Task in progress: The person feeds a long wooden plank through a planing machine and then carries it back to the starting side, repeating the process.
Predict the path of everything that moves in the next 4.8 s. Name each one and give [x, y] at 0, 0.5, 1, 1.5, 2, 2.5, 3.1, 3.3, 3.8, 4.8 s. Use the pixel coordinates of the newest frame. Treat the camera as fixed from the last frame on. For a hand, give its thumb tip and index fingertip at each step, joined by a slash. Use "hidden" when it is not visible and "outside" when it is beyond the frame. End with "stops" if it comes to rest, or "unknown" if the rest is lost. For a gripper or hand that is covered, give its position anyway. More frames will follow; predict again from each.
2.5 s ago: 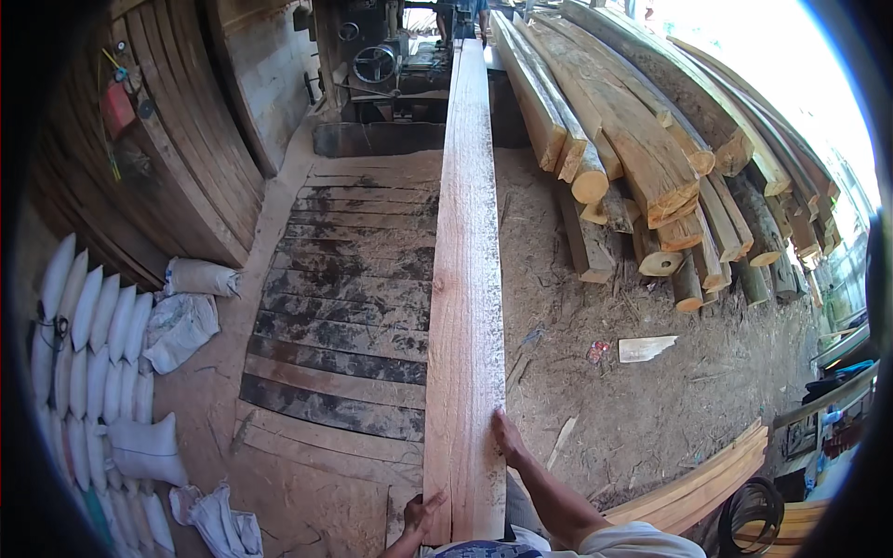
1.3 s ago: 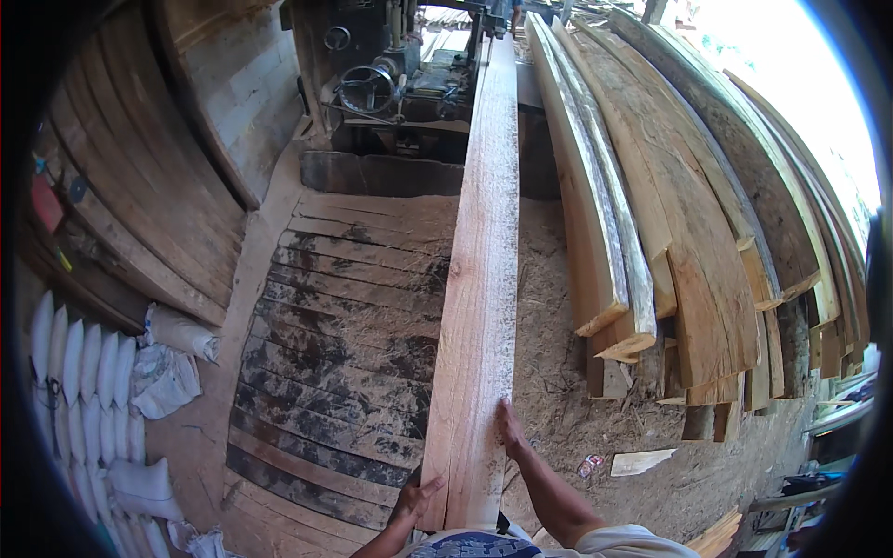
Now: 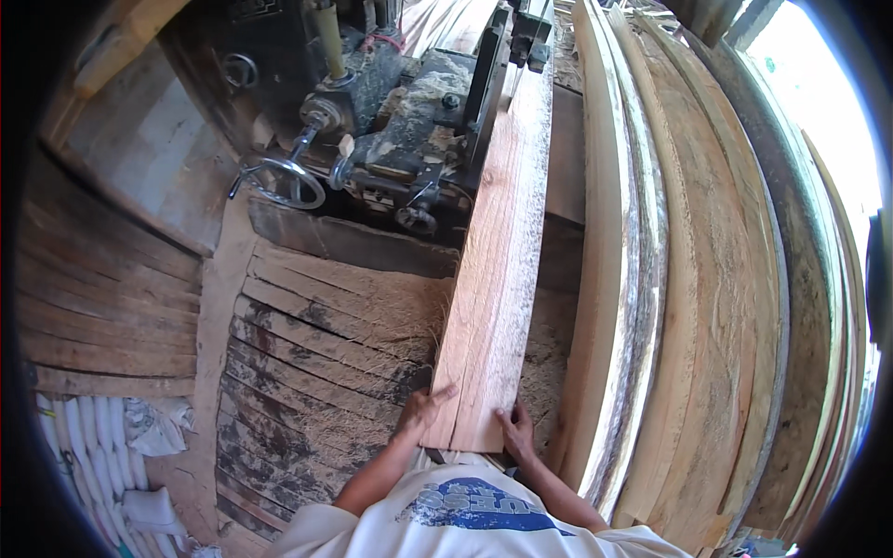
long wooden plank: [500, 237] [515, 145] [538, 100] [545, 72] [545, 72] [495, 158] [533, 278] [537, 252] [519, 220] [508, 407]
left hand: [453, 392]/[443, 394] [477, 241]/[468, 256] [357, 334]/[338, 347] [400, 291]/[378, 297] [444, 291]/[428, 302] [486, 284]/[480, 290] [419, 306]/[410, 301] [442, 251]/[431, 245] [482, 317]/[485, 324] [495, 445]/[484, 420]
right hand: [499, 410]/[509, 393] [528, 291]/[537, 290] [554, 194]/[560, 185] [499, 404]/[510, 392] [462, 474]/[476, 470] [450, 531]/[463, 527] [482, 552]/[493, 555] [509, 536]/[527, 539] [495, 419]/[492, 437] [525, 453]/[512, 445]

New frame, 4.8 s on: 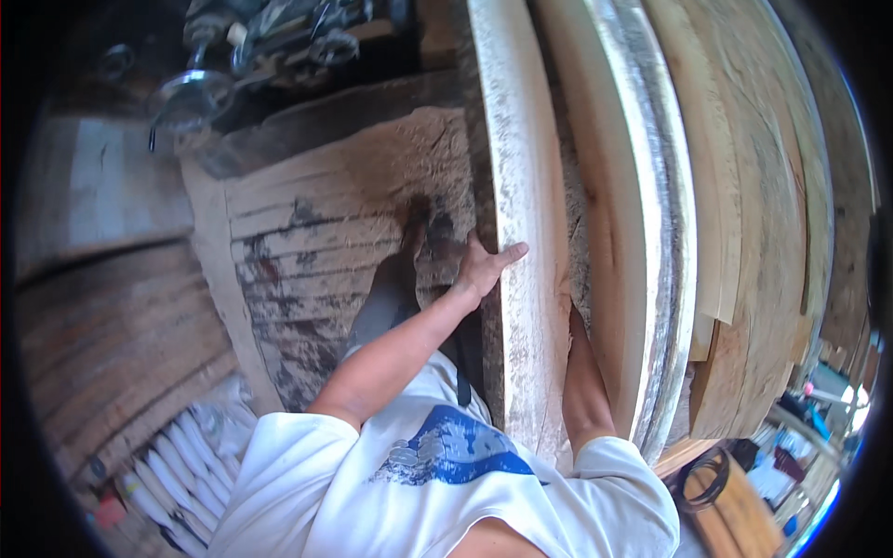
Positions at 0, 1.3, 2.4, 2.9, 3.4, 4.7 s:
long wooden plank: [527, 209] [479, 89] [515, 200] [579, 308] [520, 382] [542, 344]
left hand: [520, 248]/[500, 225] [472, 203]/[513, 221] [504, 264]/[525, 278] [531, 254]/[536, 262] [479, 222]/[502, 237] [504, 190]/[492, 199]
right hand: [566, 258]/[549, 255] [523, 335]/[504, 337] [478, 454]/[523, 441] [458, 459]/[489, 437] [459, 476]/[503, 457] [518, 465]/[508, 456]

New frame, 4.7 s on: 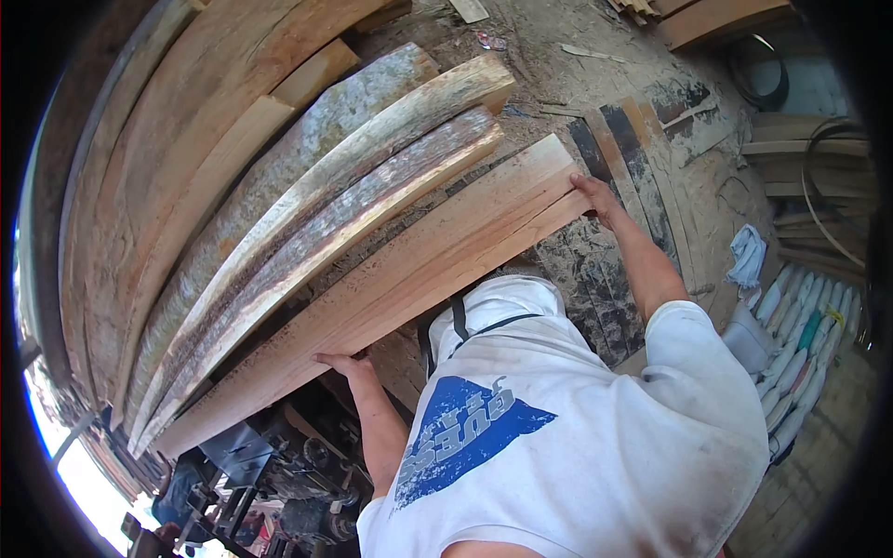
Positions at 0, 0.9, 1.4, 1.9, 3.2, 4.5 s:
long wooden plank: [384, 293] [246, 401] [246, 401] [246, 401] [296, 338] [656, 167]
small metal adjustment handwheel: hidden [302, 464] [307, 448] [312, 449] [304, 455] [304, 455]
left hand: [312, 364]/[330, 343] [300, 444]/[308, 452] [303, 455]/[310, 452] [317, 454]/[310, 444] [502, 242]/[511, 236] [727, 119]/[714, 125]
right hand: [571, 178]/[570, 184] [292, 431]/[293, 426] [293, 438]/[303, 436] [307, 455]/[307, 436] [464, 175]/[461, 167] [675, 106]/[666, 122]

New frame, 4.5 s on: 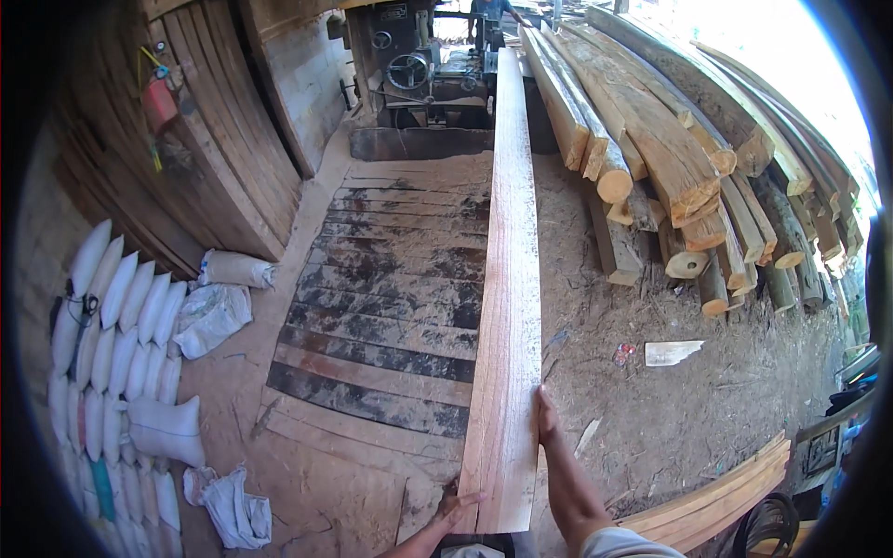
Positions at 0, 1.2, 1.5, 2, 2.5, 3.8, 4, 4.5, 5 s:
long wooden plank: [512, 286] [462, 382] [457, 319] [471, 183] [478, 108] [487, 47] [495, 47] [496, 32] [496, 32]
left hand: [484, 495]/[477, 487] outside [447, 534]/[437, 523] [467, 404]/[456, 409] [480, 250]/[469, 264] [487, 91]/[475, 100] [494, 100]/[487, 112] [478, 108]/[467, 117] [470, 127]/[457, 135]
right hand: [541, 392]/[521, 392] [500, 482]/[485, 478] [508, 428]/[494, 426] [517, 298]/[505, 310] [516, 193]/[507, 209] [510, 84]/[513, 86] [515, 78]/[516, 79] [530, 114]/[528, 115] [535, 112]/[537, 115]

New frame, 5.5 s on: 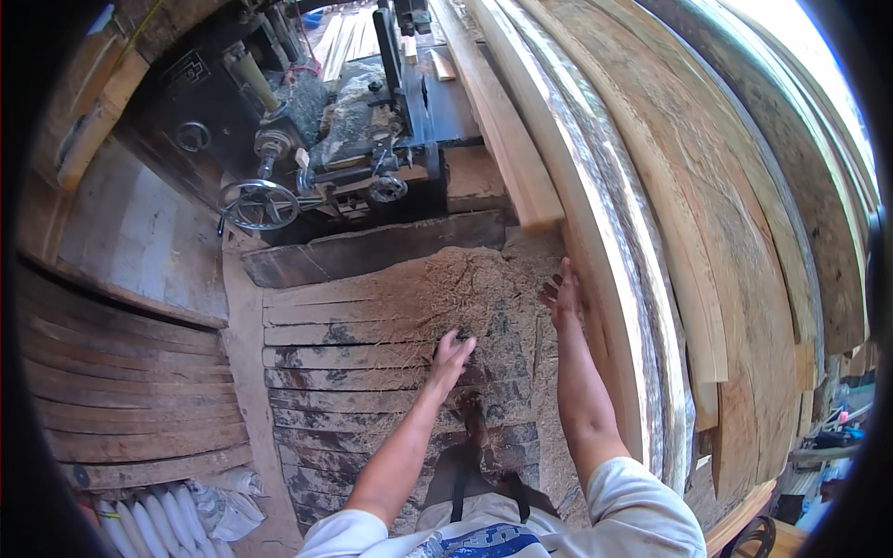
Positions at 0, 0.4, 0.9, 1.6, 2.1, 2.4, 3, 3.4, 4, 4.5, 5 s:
long wooden plank: [495, 112] [524, 290] [540, 506] outside outside outside outside [485, 557] [465, 390] [447, 216] [450, 114]
left hand: [473, 341]/[454, 333] [550, 416]/[529, 398] outside outside outside outside outside outside [489, 535]/[481, 526] [475, 351]/[469, 362] [437, 194]/[443, 207]
right hand: [564, 263]/[560, 272] [568, 453]/[574, 441] outside outside outside outside outside outside [506, 500]/[504, 488] [494, 400]/[493, 392] [476, 184]/[483, 182]

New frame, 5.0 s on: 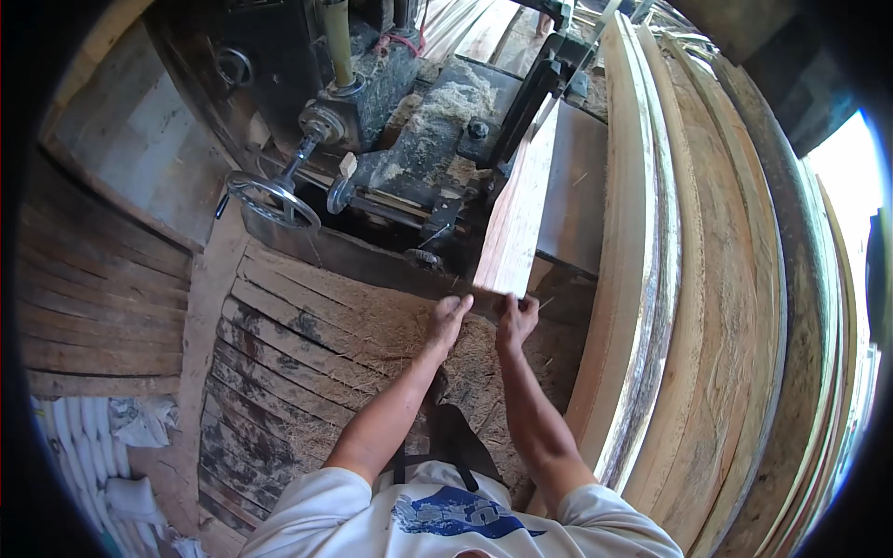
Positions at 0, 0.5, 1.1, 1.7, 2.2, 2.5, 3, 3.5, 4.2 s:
long wooden plank: [525, 188] [561, 120] [561, 120] [473, 453] outside outside outside outside outside
left hand: [469, 295]/[467, 308] [435, 386]/[428, 397] [465, 349]/[452, 346] [431, 556]/[429, 542] outside outside outside outside outside
right hand: [512, 295]/[520, 295] [498, 356]/[502, 340] [470, 484]/[482, 477] [434, 528]/[440, 512] outside outside outside outside outside

